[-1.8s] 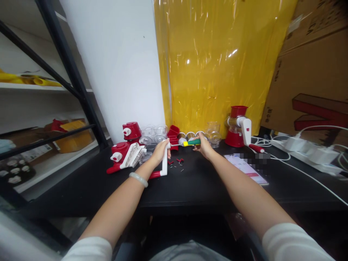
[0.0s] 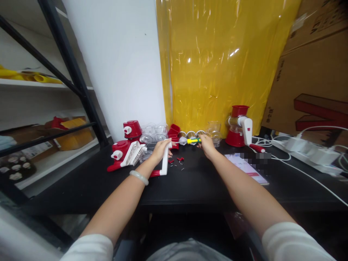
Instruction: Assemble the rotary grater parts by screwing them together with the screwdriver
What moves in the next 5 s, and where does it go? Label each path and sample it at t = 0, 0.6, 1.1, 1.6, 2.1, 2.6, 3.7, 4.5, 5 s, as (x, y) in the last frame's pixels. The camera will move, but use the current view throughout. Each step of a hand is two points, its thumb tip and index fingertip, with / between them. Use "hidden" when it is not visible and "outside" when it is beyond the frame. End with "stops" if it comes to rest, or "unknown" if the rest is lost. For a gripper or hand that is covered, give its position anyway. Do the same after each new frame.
white crank handle with red grip: (165, 162) (166, 165) (165, 167) (164, 155) (162, 145) stops
left hand: (172, 138)/(175, 144) (176, 143)/(178, 151) (178, 144)/(178, 155) (159, 134)/(166, 140) (164, 157)/(164, 137) (165, 156)/(166, 136) (164, 149)/(163, 136) (159, 150)/(164, 136) (159, 152)/(164, 137)

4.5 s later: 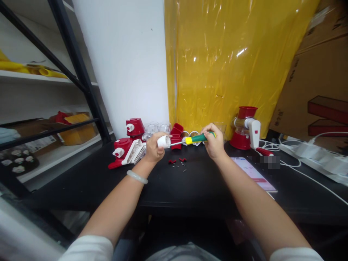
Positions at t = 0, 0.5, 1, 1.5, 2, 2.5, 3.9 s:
white crank handle with red grip: (164, 143) (164, 143) (164, 142) (164, 143) (164, 149) (165, 157) (165, 164)
left hand: (162, 150)/(167, 135) (162, 152)/(167, 135) (163, 148)/(167, 136) (165, 140)/(167, 138) (165, 135)/(168, 138) (168, 133)/(170, 140) (173, 138)/(174, 149)
right hand: (203, 132)/(204, 134) (205, 131)/(206, 133) (205, 131)/(204, 133) (204, 128)/(201, 135) (203, 130)/(201, 135) (202, 133)/(200, 136) (197, 139)/(197, 142)

